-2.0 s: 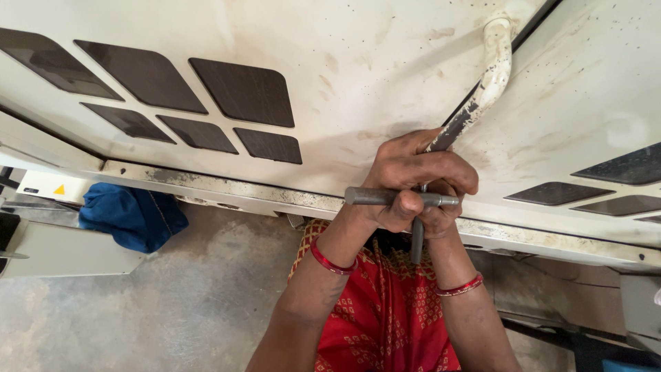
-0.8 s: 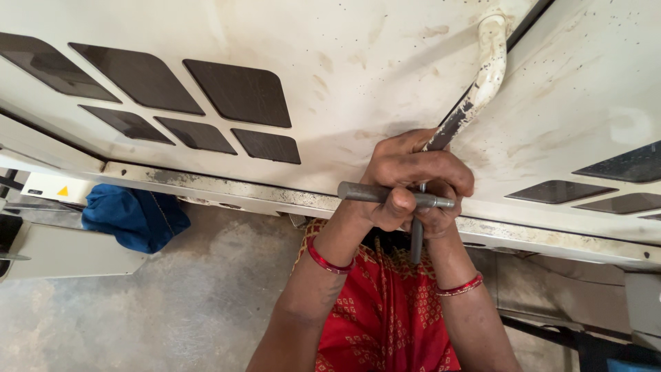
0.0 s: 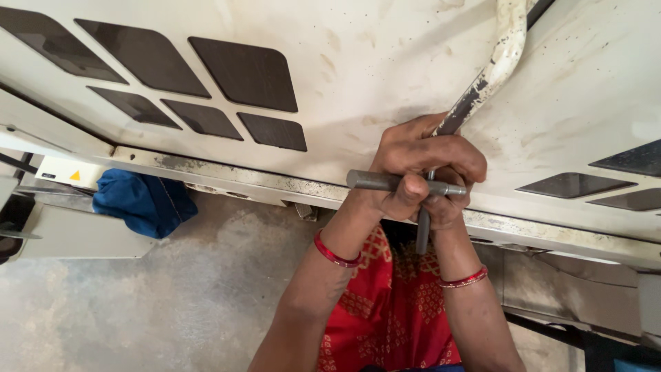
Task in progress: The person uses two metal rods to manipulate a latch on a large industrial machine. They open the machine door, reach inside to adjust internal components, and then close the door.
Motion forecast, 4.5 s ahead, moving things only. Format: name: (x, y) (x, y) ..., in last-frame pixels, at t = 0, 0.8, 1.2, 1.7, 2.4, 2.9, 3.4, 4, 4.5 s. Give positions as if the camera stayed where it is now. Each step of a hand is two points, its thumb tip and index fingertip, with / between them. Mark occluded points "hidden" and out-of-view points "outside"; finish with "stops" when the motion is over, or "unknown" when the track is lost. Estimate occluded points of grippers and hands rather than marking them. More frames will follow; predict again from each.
left hand: (410, 191)/(473, 174) (410, 196)/(468, 176) (403, 197)/(464, 176) (387, 196)/(467, 169) (389, 198)/(470, 173) (394, 197)/(469, 172) (400, 201)/(468, 174) (396, 203)/(463, 175) (366, 203)/(459, 173)
right hand: (426, 194)/(425, 162) (420, 199)/(419, 167) (417, 201)/(413, 167) (407, 197)/(419, 160) (424, 197)/(425, 161) (412, 199)/(419, 171) (413, 198)/(423, 170) (410, 200)/(421, 165) (416, 202)/(413, 175)

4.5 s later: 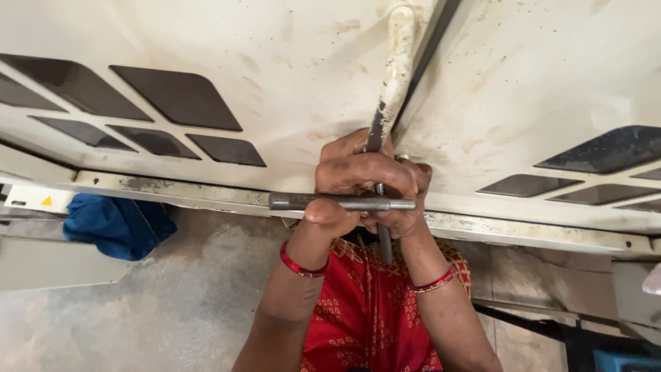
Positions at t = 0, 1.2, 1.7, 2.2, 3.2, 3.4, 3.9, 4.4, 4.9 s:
left hand: (304, 222)/(404, 182) (322, 220)/(409, 185) (301, 233)/(404, 185) (307, 232)/(406, 185) (310, 230)/(403, 186) (306, 236)/(404, 185) (307, 235)/(405, 186) (311, 233)/(404, 186) (314, 230)/(404, 185)
right hand: (376, 210)/(374, 183) (376, 207)/(378, 179) (358, 217)/(382, 175) (355, 214)/(371, 182) (349, 213)/(366, 197) (350, 214)/(368, 191) (363, 217)/(373, 188) (356, 213)/(366, 190) (360, 216)/(367, 193)

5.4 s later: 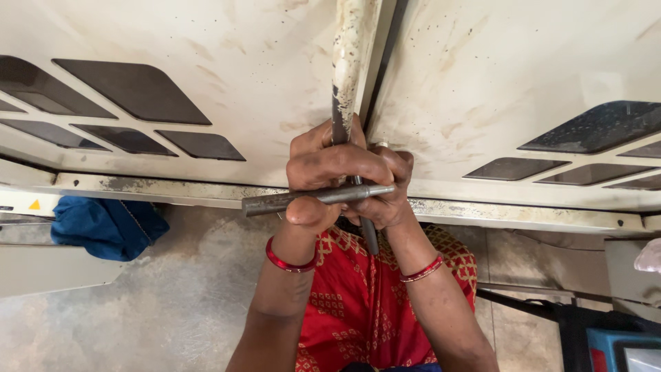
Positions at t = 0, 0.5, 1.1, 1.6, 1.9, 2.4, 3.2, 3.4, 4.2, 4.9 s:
steel rod with stepped tip: (318, 197) (319, 198) (317, 195) (317, 195) (316, 194) (314, 193) (311, 191) stops
left hand: (284, 224)/(382, 171) (286, 223)/(382, 171) (288, 222)/(381, 171) (286, 223)/(381, 172) (286, 221)/(383, 171) (285, 214)/(383, 173) (282, 209)/(378, 172) (279, 210)/(376, 172) (273, 205)/(374, 169) (272, 202)/(373, 168)
right hand: (349, 204)/(360, 167) (344, 203)/(349, 187) (343, 203)/(351, 184) (339, 203)/(350, 192) (343, 202)/(353, 193) (341, 198)/(354, 197) (339, 198)/(354, 195) (338, 197)/(354, 195) (336, 200)/(349, 193) (331, 200)/(345, 193)

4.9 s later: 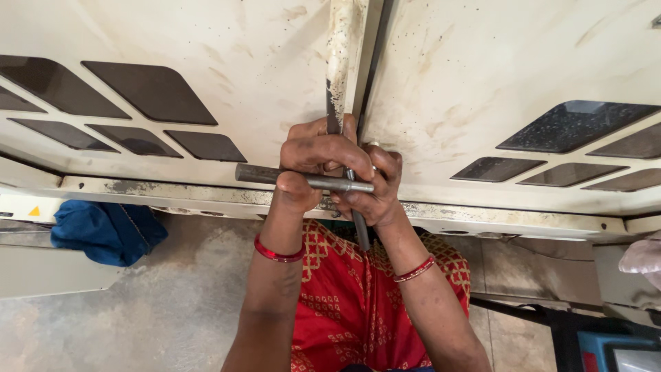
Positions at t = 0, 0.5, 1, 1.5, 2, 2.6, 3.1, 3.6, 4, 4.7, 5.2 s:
left hand: (271, 190)/(364, 165) (267, 189)/(360, 167) (266, 189)/(360, 167) (274, 187)/(363, 170) (282, 191)/(367, 167) (289, 190)/(368, 171) (298, 189)/(370, 175) (290, 191)/(367, 172) stops
right hand: (327, 201)/(340, 193) (325, 200)/(337, 193) (325, 201)/(336, 193) (327, 201)/(339, 194) (348, 194)/(350, 169) (351, 196)/(353, 161) (354, 199)/(359, 166) (339, 197)/(351, 168) (336, 197)/(354, 173) (335, 203)/(354, 177) (332, 206)/(350, 185)

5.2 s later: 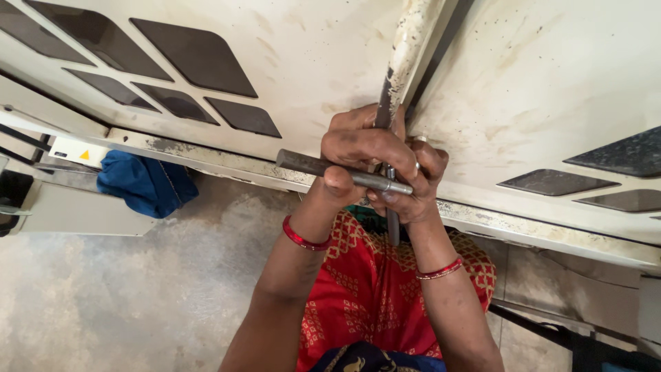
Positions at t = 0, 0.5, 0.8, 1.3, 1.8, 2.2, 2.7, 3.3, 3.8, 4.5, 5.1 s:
left hand: (324, 184)/(407, 167) (324, 185)/(411, 169) (329, 186)/(411, 174) (340, 180)/(414, 175) (341, 180)/(417, 175) (338, 181)/(414, 175) (335, 182)/(410, 175) (336, 180)/(409, 168) (334, 181)/(410, 170) (329, 186)/(407, 170) (330, 186)/(409, 169)
right hand: (362, 196)/(385, 177) (369, 193)/(391, 163) (384, 192)/(396, 161) (394, 190)/(402, 149) (391, 193)/(403, 154) (390, 196)/(402, 158) (380, 189)/(392, 151) (377, 189)/(398, 165) (386, 191)/(400, 158) (363, 193)/(390, 169) (361, 192)/(386, 178)

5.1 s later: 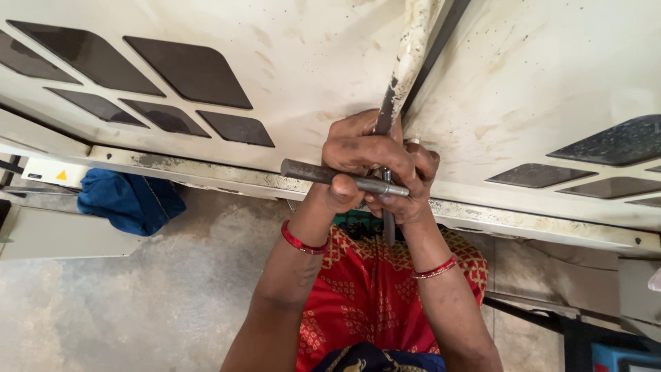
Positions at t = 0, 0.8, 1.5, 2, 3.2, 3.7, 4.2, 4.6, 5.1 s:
steel rod with stepped tip: (345, 180) (344, 179) (343, 179) (344, 179) (317, 183) (320, 186) (338, 188) (320, 190) (303, 179)
steel rod with stepped tip: (388, 212) (387, 212) (387, 212) (386, 211) outside outside outside outside outside
left hand: (336, 191)/(406, 170) (330, 192)/(404, 170) (332, 191)/(403, 171) (335, 188)/(404, 171) (276, 178)/(355, 169) (287, 181)/(346, 175) (343, 175)/(347, 178) (309, 167)/(342, 180) (314, 158)/(341, 172)
right hand: (357, 195)/(382, 181) (353, 195)/(371, 192) (353, 198)/(370, 195) (354, 194)/(369, 190) outside unknown

